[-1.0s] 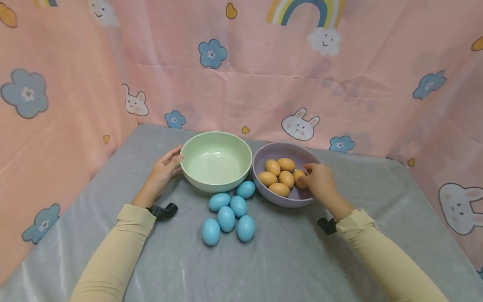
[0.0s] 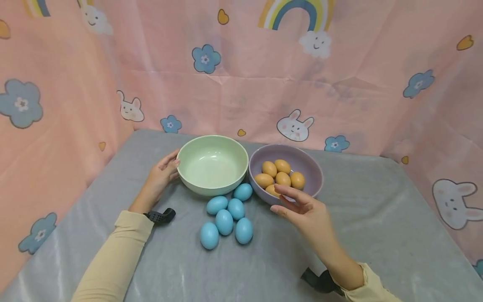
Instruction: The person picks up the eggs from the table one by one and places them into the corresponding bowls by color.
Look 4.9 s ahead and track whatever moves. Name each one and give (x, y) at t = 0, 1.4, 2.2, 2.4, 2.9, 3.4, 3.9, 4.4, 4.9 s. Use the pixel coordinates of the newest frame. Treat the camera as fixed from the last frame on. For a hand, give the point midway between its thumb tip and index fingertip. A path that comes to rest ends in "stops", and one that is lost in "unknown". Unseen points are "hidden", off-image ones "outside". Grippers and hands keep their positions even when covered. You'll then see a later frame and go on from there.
blue egg: (244, 231) (244, 231) (244, 231) (244, 231) (241, 231) (242, 224) (235, 190) (221, 171) (212, 168)
right hand: (281, 198) (258, 221) (252, 229) (251, 229) (248, 227) (248, 220) (242, 186) (228, 167) (219, 164)

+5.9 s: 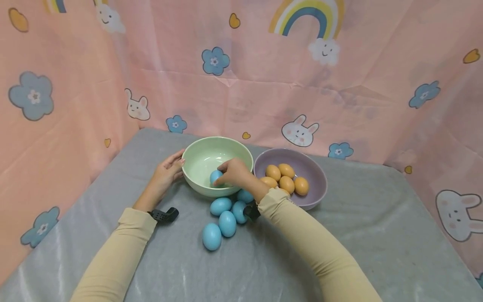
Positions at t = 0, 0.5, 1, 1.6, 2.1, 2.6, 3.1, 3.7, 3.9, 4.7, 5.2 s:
right hand: (223, 176) (222, 178) (223, 178) (226, 170) (245, 191) (253, 203) (254, 209) (253, 212) (251, 212) (248, 210) (246, 209)

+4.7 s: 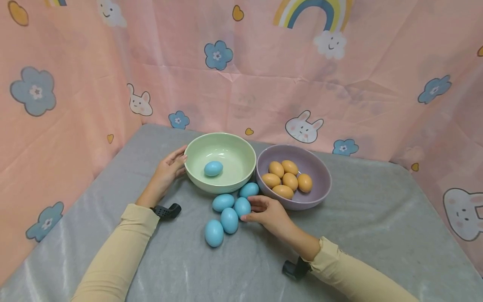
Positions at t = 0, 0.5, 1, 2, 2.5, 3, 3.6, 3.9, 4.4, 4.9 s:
blue egg: (242, 208) (242, 208) (242, 208) (247, 191) (250, 181) (247, 171) (239, 165) (234, 162) (229, 156) (226, 157)
right hand: (251, 207) (249, 206) (249, 206) (255, 189) (256, 178) (255, 168) (246, 162) (240, 159) (235, 155) (233, 155)

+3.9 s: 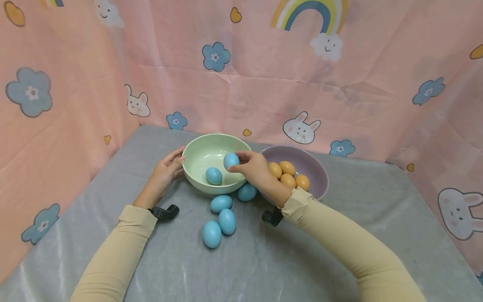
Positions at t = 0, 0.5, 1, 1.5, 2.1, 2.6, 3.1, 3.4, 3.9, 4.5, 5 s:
blue egg: (232, 163) (227, 157) (224, 157) (221, 160) (220, 160) (220, 160) (220, 162) (205, 167) stops
right hand: (238, 160) (233, 155) (231, 156) (228, 159) (226, 158) (227, 159) (227, 161) (226, 161) (227, 156) (238, 171) (241, 190)

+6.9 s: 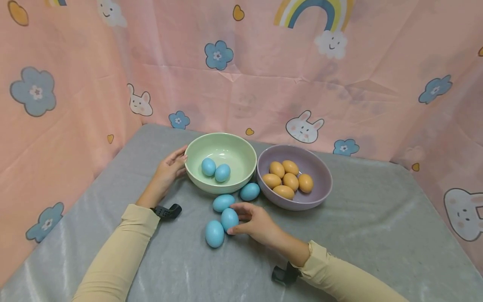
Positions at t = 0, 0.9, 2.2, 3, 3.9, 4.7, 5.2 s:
blue egg: (229, 221) (229, 221) (234, 158) (225, 152) (222, 158) (222, 162) (221, 164)
right hand: (236, 218) (236, 217) (243, 156) (232, 150) (230, 154) (228, 158) (229, 161)

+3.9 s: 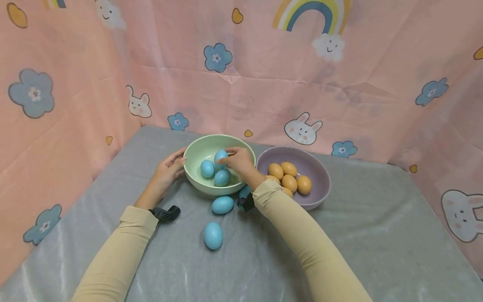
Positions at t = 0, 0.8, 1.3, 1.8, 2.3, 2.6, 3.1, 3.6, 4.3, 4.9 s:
blue egg: (214, 236) (214, 236) (214, 236) (214, 236) (214, 236) (214, 236) (214, 236) (214, 236) (213, 218) (219, 178)
right hand: (228, 156) (227, 160) (228, 162) (222, 161) (215, 197) (213, 212) (213, 226) (216, 230) (217, 213) (224, 174)

